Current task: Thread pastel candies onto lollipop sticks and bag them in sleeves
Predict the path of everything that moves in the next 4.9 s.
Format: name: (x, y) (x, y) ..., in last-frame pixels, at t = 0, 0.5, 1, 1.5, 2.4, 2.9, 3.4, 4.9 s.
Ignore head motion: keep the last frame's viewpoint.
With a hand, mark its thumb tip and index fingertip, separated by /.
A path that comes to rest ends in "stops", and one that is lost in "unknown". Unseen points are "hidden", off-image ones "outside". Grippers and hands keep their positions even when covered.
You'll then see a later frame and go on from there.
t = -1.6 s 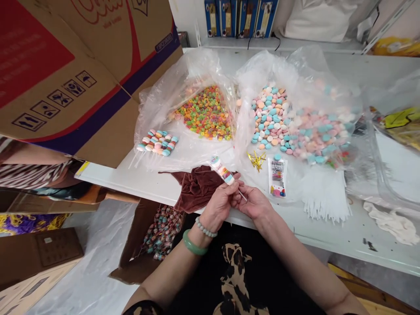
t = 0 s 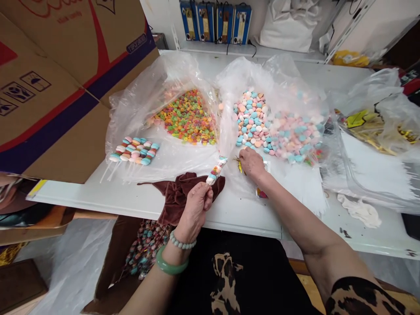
candy skewer in printed sleeve: (215, 172) (211, 170) (213, 173) (215, 175) (215, 172) (233, 198) hidden hidden
gold twist tie: hidden (248, 161) (246, 159) (245, 162) (211, 188) (214, 198) hidden hidden
left hand: (211, 184)/(208, 192) (211, 183)/(207, 190) (210, 186)/(208, 192) (212, 187)/(210, 193) (210, 187)/(209, 195) (218, 202)/(215, 210) (203, 208)/(202, 214) unknown
right hand: (244, 157)/(241, 159) (253, 161)/(249, 161) (251, 165)/(248, 167) (246, 170)/(248, 169) (214, 190)/(212, 194) (215, 209)/(209, 195) (209, 206)/(210, 216) (291, 189)/(291, 188)

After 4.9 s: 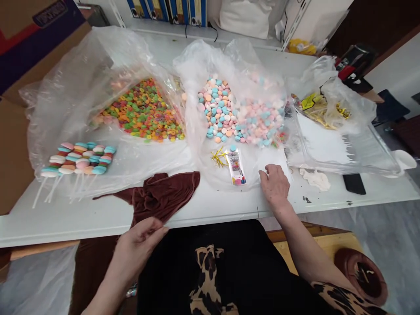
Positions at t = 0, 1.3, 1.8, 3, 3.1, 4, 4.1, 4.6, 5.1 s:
candy skewer with blue ends: hidden (124, 159) (232, 150) (218, 153) (212, 153) (207, 156) (206, 155) (207, 152) (210, 158)
clear printed sleeve: (236, 166) (236, 166) (236, 166) (215, 176) (210, 176) (198, 179) (194, 175) (193, 176) (180, 174)
right hand: (262, 171)/(262, 171) (179, 193)/(177, 197) (223, 172)/(218, 174) (219, 173)/(220, 173) (214, 172)/(215, 172) (207, 175)/(213, 179) (206, 173)/(212, 177) (203, 172)/(208, 176) (217, 175)/(222, 183)

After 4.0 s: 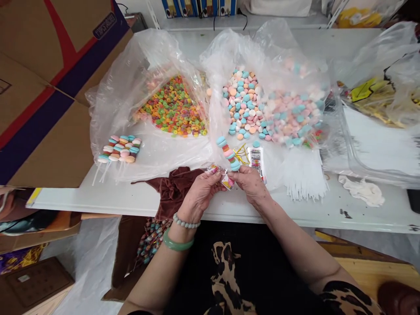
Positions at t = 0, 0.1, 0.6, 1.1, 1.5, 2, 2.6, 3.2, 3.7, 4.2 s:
candy skewer with blue ends: (228, 154) (227, 153) (229, 149) (231, 155) (220, 172) (223, 176) (219, 179) (218, 183) (217, 183) (198, 172)
clear printed sleeve: (219, 176) (215, 171) (213, 173) (201, 169) (193, 165) (186, 165) (189, 169) (190, 169) (189, 169) (173, 159)
left hand: (224, 173)/(225, 173) (223, 173)/(224, 173) (215, 168)/(215, 170) (197, 162)/(202, 166) (188, 161)/(193, 163) (188, 164)/(188, 165) (189, 166)/(187, 167) (190, 166)/(189, 168) (189, 167)/(188, 170) (173, 158)/(176, 159)
right hand: (227, 173)/(233, 177) (226, 171)/(232, 176) (224, 170)/(229, 174) (237, 174)/(242, 183) (238, 187)/(232, 185) (246, 185)/(239, 179) (235, 191)/(231, 195) (235, 195)/(232, 198) (230, 198)/(227, 202) (221, 184)/(217, 182)

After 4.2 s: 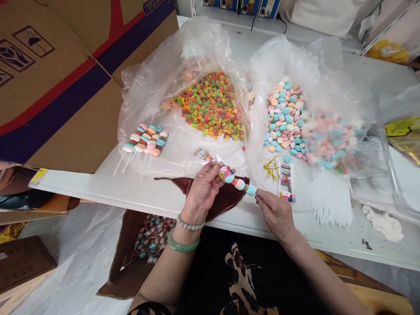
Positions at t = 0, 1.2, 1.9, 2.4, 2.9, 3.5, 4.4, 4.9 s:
candy skewer with blue ends: (239, 183) (234, 183) (273, 199) (269, 208) (249, 201) (245, 197) (247, 197) (236, 192)
clear printed sleeve: (212, 164) (225, 169) (269, 194) (256, 198) (239, 193) (231, 190) (240, 191) (236, 192)
left hand: (220, 165)/(219, 166) (233, 176)/(234, 179) (275, 195)/(269, 191) (265, 199)/(254, 197) (248, 195)/(240, 194) (238, 188)/(236, 192) (246, 191)/(246, 192) (248, 196)/(245, 192)
right hand: (259, 198)/(251, 194) (246, 204)/(241, 206) (279, 215)/(280, 224) (284, 228)/(278, 229) (262, 215)/(261, 221) (256, 208)/(258, 215) (260, 206)/(260, 215) (257, 210)/(253, 202)

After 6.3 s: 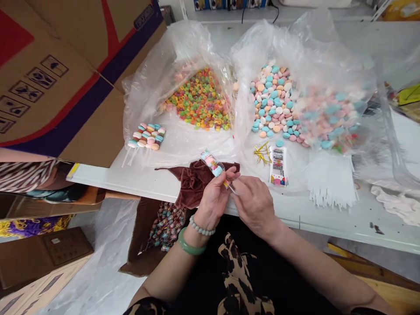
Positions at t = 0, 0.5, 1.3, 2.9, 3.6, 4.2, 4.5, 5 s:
candy skewer with blue ends: (214, 165) (223, 174) (227, 164) (237, 164) (229, 186) (219, 212) (208, 218) hidden
clear printed sleeve: (214, 165) (222, 172) (227, 163) (237, 163) (229, 186) (219, 212) (208, 218) hidden
gold twist tie: hidden hidden (275, 150) (224, 176) (225, 183) (226, 191) hidden hidden
left hand: (229, 172)/(232, 178) (239, 187)/(240, 187) (224, 177)/(220, 185) (231, 177)/(227, 187) (225, 198)/(222, 202) (224, 202)/(235, 207) (208, 220)/(214, 210) unknown
right hand: (234, 190)/(230, 187) (239, 184)/(239, 188) (279, 155)/(273, 158) (232, 183)/(234, 174) (237, 202)/(238, 213) (233, 195)/(237, 199) (215, 223)/(215, 229) (279, 172)/(288, 165)

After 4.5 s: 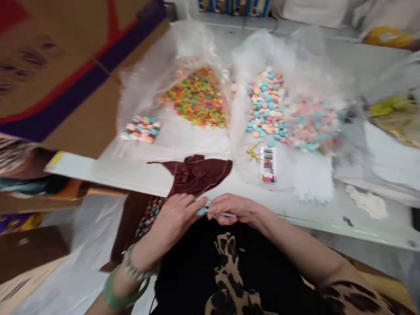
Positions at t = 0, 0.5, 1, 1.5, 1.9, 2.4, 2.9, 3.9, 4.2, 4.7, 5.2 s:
clear printed sleeve: (268, 164) (268, 164) (282, 166) (235, 177) (181, 168) (136, 180) (137, 179) (163, 161) (196, 166) (200, 168) (202, 169)
blue, yellow and pink candy skewer: hidden hidden hidden hidden (139, 125) (143, 129) (148, 128) (195, 170) (207, 141) (204, 145) (207, 143)
blue and orange candy skewer: hidden hidden hidden hidden (148, 129) (148, 129) (157, 132) (161, 134) stops
right hand: (210, 214)/(210, 220) (272, 171)/(280, 165) (294, 172)/(287, 172) (240, 176)/(242, 178) (187, 170)/(192, 176) (145, 145)/(148, 146) (170, 148)/(173, 149) (224, 191)/(225, 195) (215, 177)/(217, 180) stops

